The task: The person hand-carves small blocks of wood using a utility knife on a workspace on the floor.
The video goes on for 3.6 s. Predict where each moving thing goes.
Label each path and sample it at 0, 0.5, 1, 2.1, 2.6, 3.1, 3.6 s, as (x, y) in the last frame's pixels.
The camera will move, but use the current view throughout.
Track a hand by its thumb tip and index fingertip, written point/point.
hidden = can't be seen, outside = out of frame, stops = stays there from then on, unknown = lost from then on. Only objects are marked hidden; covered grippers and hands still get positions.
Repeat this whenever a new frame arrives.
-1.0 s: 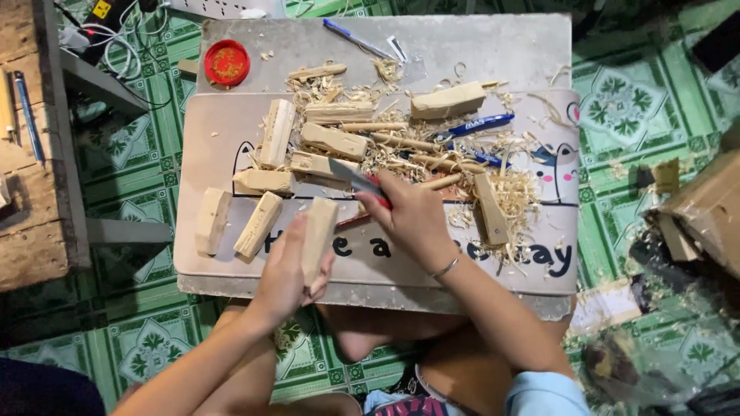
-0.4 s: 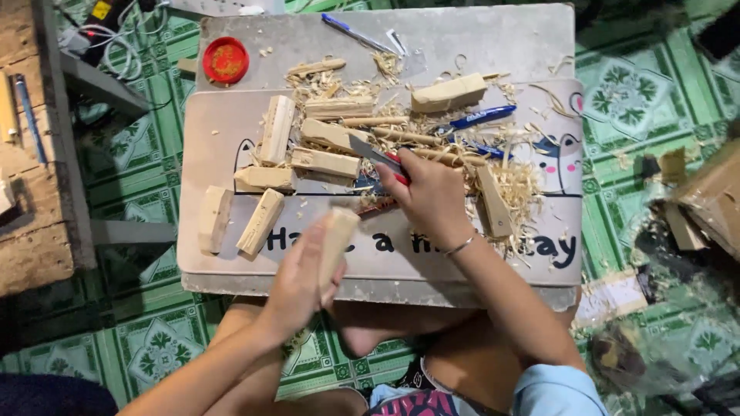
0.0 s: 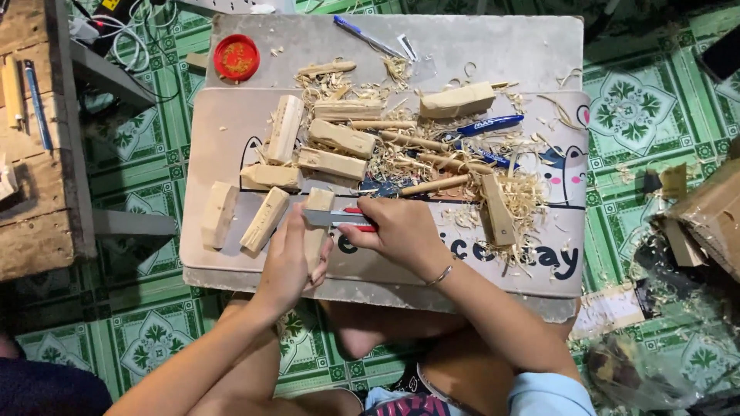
pale wooden block: (316, 228) (328, 242) (321, 226) (326, 216) (323, 209) (313, 206) (324, 199)
red and gray utility knife: (347, 218) (386, 174) (358, 218) (369, 193) (364, 199) (362, 221) (360, 224)
left hand: (294, 206)/(331, 205) (309, 226)/(338, 225) (305, 206)/(339, 212) (330, 198)/(342, 203) (321, 202)/(337, 192) (300, 191)/(333, 190) (305, 194)/(333, 191)
right hand: (339, 231)/(367, 221) (375, 189)/(396, 190) (353, 232)/(378, 218) (358, 212)/(375, 186) (356, 215)/(370, 192) (356, 236)/(373, 218) (357, 239)/(377, 222)

